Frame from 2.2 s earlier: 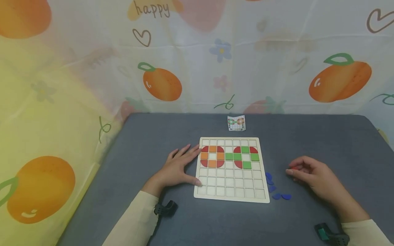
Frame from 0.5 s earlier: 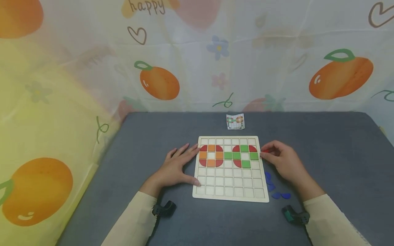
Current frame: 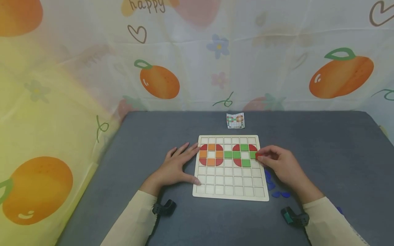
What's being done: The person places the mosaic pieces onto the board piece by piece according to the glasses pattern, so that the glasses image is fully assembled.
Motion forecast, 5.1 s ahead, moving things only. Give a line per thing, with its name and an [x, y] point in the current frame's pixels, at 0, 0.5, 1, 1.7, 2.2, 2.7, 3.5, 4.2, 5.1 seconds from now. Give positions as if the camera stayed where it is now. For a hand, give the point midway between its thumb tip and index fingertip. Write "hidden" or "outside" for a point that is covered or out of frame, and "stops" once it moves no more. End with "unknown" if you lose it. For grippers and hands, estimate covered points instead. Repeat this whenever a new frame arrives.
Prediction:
red quarter-circle mosaic piece: [258, 155] [254, 161] stops
blue semicircle mosaic piece: [268, 174] [268, 174] [268, 174] [268, 174] [268, 174] [268, 174] [268, 174] [268, 174] [279, 172]
right hand: [253, 155] [250, 161] [250, 160] [252, 157] [252, 161] [251, 158] [258, 172] [259, 171] [269, 175]

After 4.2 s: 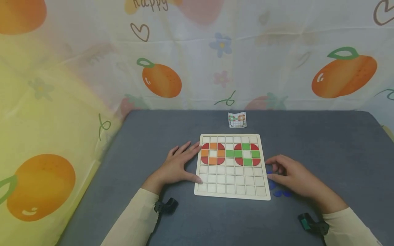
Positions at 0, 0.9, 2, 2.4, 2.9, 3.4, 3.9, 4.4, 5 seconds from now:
blue semicircle mosaic piece: [270, 173] [281, 171] hidden hidden [296, 174] [280, 169] [263, 163] [225, 172] [208, 168]
right hand: [261, 170] [271, 174] [275, 174] [283, 177] [293, 175] [288, 171] [258, 166] [221, 173] [206, 167]

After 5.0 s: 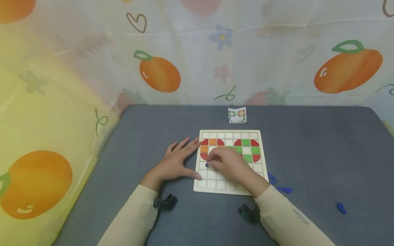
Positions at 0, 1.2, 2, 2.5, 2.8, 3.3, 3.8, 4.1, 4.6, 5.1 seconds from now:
right hand: [205, 163] [200, 167] [197, 169] [200, 161] [198, 165] [200, 168] [207, 162] [247, 154] [267, 168] [267, 170]

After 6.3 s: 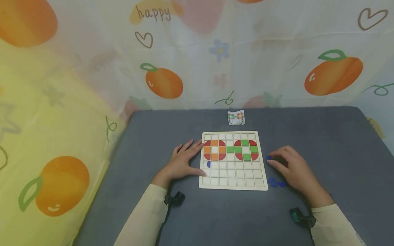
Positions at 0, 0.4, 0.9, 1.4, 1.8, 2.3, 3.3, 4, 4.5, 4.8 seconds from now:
blue semicircle mosaic piece: [269, 158] [236, 165] [209, 172] stops
right hand: [264, 160] [232, 167] [205, 172] [203, 174] [204, 174] [209, 167] [204, 175] [224, 163] [271, 155] [283, 158]

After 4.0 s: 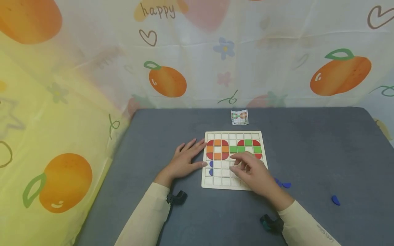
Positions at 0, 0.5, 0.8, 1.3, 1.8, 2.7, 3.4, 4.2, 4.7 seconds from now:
blue semicircle mosaic piece: [275, 181] [275, 181] [275, 181] [275, 181] [275, 181] [272, 178] [272, 177] [265, 171] [241, 179]
right hand: [227, 163] [274, 156] [287, 159] [277, 168] [266, 172] [267, 178] [267, 177] [261, 174] [238, 181]

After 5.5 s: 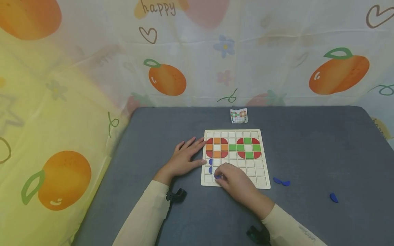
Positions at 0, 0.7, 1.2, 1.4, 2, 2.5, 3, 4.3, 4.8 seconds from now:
blue semicircle mosaic piece: [278, 181] [278, 181] [278, 181] [278, 181] [278, 181] [278, 181] [278, 181] [278, 167] [274, 165]
right hand: [212, 178] [212, 178] [212, 178] [212, 178] [211, 177] [237, 165] [277, 154] [274, 170] [268, 164]

